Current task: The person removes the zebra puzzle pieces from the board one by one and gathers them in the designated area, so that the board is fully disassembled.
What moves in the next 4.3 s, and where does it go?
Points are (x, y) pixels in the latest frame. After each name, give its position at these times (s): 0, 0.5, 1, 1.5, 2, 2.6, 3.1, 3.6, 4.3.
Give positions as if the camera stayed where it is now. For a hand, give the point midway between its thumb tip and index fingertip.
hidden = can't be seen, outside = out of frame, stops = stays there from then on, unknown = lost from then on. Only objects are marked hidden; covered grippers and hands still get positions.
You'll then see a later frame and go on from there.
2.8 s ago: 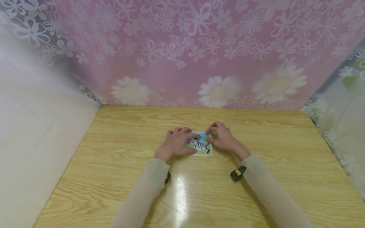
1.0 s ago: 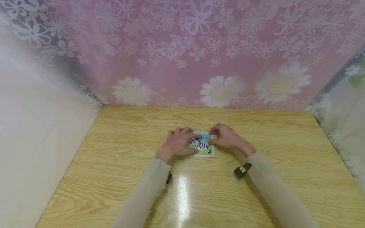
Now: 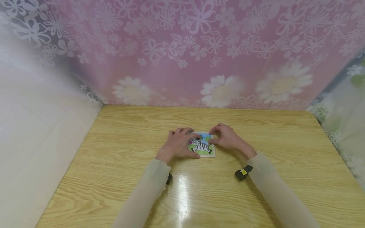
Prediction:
blue and green puzzle piece: (208, 137) (208, 137) (207, 137) (208, 137) (208, 135) (228, 132) (236, 132) (234, 131) hidden
right hand: (213, 138) (213, 137) (213, 137) (213, 136) (214, 134) (234, 130) (242, 130) (240, 130) (219, 140)

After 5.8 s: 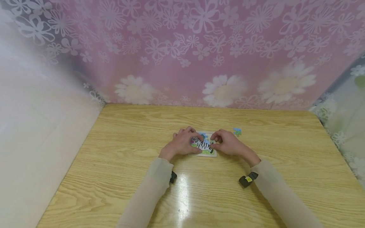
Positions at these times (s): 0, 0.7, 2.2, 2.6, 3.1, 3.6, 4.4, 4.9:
zebra tail puzzle piece: (210, 143) (210, 143) (234, 139) (243, 135) (248, 133) stops
right hand: (214, 143) (215, 141) (241, 136) (251, 133) (255, 130) (254, 130) (239, 136) (226, 144)

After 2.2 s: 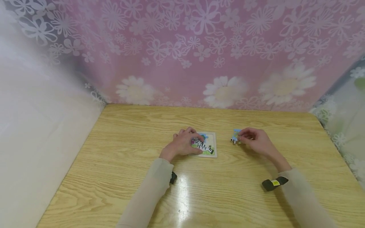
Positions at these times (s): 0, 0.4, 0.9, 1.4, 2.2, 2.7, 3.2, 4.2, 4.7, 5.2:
zebra tail puzzle piece: (234, 139) (244, 136) (249, 134) stops
zebra hind leg puzzle piece: (212, 151) (212, 151) (212, 151) (212, 151) (212, 151) (212, 151) (212, 151) (211, 151) (210, 150) (219, 145)
right hand: (241, 137) (251, 133) (255, 131) (254, 131) (240, 137) (226, 145) (218, 150) (216, 151) (217, 148) (226, 143)

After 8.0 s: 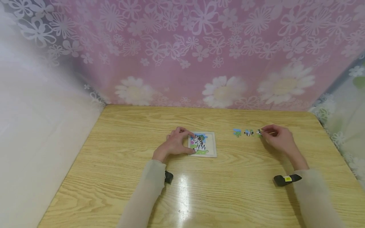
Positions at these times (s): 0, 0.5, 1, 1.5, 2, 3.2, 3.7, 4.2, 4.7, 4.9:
right hand: (265, 131) (249, 132) (232, 134) (219, 135) (213, 137) (210, 137) (210, 136) (210, 136) (212, 135) (214, 134)

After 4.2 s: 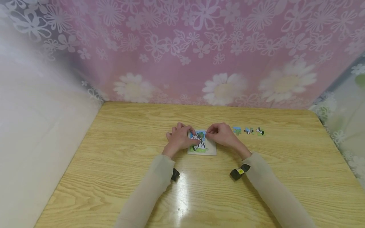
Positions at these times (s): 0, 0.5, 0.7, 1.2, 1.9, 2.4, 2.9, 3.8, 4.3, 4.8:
sky and zebra mane puzzle piece: (201, 134) (203, 134) (206, 133) (219, 136) (239, 141) stops
right hand: (210, 134) (212, 133) (215, 132) (228, 135) (247, 140) (247, 142) (247, 141) (222, 138) (210, 139) (208, 141)

